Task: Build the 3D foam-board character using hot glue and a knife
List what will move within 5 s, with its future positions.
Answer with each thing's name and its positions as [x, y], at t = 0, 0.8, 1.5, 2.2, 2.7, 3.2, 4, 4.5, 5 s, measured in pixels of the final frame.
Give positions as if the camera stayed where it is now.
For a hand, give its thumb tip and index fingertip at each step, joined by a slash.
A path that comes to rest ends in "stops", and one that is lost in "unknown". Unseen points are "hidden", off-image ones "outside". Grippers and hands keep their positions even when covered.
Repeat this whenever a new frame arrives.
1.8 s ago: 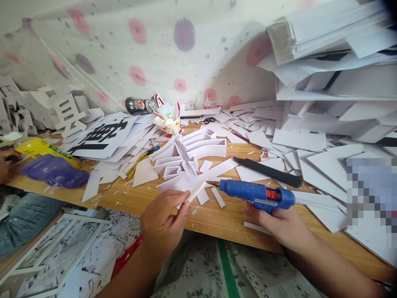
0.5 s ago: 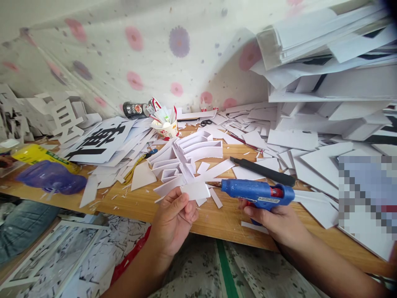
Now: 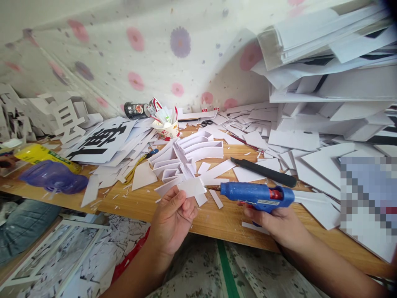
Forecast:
blue hot glue gun: [257, 195] [259, 199] [247, 208] [260, 199] [268, 198] [268, 202] [270, 206] [265, 207] [264, 206]
small white foam-board strip: [192, 188] [192, 184] [194, 182] [196, 186] [149, 187] [144, 197] [152, 199] [154, 197] [155, 198]
left hand: [189, 192]/[180, 201] [190, 191]/[186, 202] [195, 188]/[185, 200] [196, 193]/[185, 205] [145, 199]/[134, 201] [139, 195]/[127, 205] [151, 195]/[138, 203] [157, 194]/[146, 201] [158, 195]/[147, 202]
right hand: [244, 209]/[247, 215] [243, 210]/[246, 214] [239, 214]/[248, 223] [247, 207]/[254, 218] [247, 205]/[255, 210] [249, 207]/[250, 208] [249, 211]/[250, 221] [251, 210]/[241, 199] [249, 211]/[246, 216]

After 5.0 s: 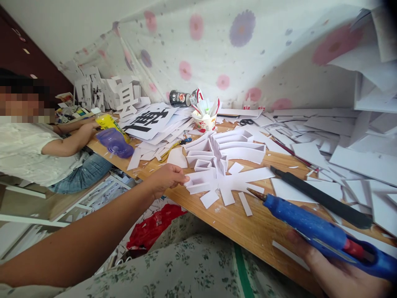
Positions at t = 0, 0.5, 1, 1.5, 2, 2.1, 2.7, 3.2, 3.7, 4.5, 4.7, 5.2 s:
blue hot glue gun: [323, 234] [321, 233] [315, 230] [290, 185] [251, 171] stops
small white foam-board strip: [187, 180] [188, 180] [181, 181] [178, 182] [179, 184] [179, 184] [175, 184] [178, 183] [178, 182] [179, 182] [182, 183] [183, 184]
left hand: [191, 179]/[179, 182] [192, 180]/[179, 183] [181, 179]/[171, 184] [180, 178]/[172, 188] [177, 183]/[170, 194] [175, 184]/[169, 195] [173, 182]/[167, 192] [180, 180]/[175, 192] [180, 177]/[175, 191] [181, 177]/[177, 192] [182, 189]/[175, 192] [184, 190]/[180, 191]
right hand: [295, 231]/[291, 236] [291, 232]/[290, 235] [292, 230]/[286, 211] [272, 198]/[270, 199] [241, 183]/[240, 181] [241, 182]/[239, 181] [241, 183]/[241, 181] [240, 182]/[239, 182] stops

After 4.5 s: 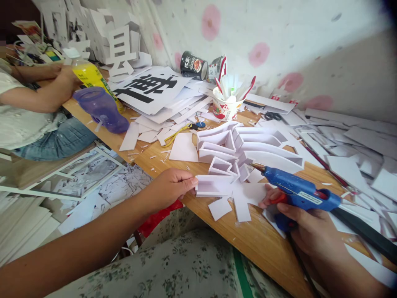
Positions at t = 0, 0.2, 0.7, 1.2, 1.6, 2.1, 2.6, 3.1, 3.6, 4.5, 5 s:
left hand: [200, 179]/[191, 197] [199, 194]/[186, 193] [199, 193]/[193, 193] [200, 190]/[194, 181] [199, 189]/[205, 171] [200, 185]/[206, 173] [201, 185]/[200, 180] stops

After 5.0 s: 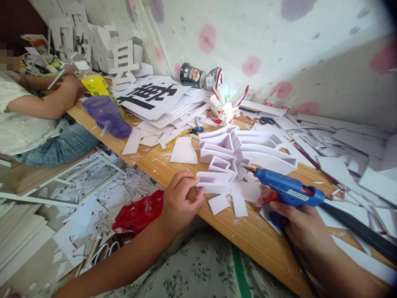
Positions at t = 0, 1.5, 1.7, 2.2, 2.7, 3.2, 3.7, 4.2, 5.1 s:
blue hot glue gun: [288, 188] [284, 188] [285, 188] [284, 188] [283, 189] [281, 189] [281, 189] [280, 189] [269, 191]
left hand: [201, 186]/[200, 181] [203, 192]/[199, 180] [201, 198]/[196, 179] [196, 191]/[196, 178] [199, 185]/[198, 179] stops

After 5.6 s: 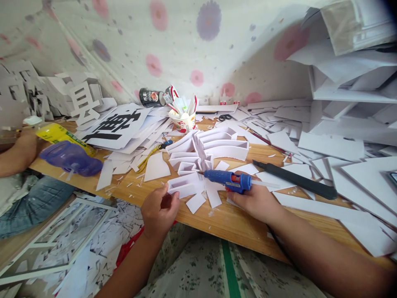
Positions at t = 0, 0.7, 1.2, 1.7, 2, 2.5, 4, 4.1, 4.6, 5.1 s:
blue hot glue gun: [228, 180] [225, 182] [226, 181] [224, 183] [227, 181] [224, 183] [224, 187] [222, 188] [221, 188] [222, 184]
right hand: [229, 193]/[229, 190] [228, 192]/[231, 193] [226, 192]/[229, 191] [230, 195]/[231, 194] [227, 192]/[231, 192] [229, 193]/[232, 196] [229, 196]/[228, 197] [229, 198]/[228, 199] [227, 198]/[228, 200] [228, 193]/[232, 197]

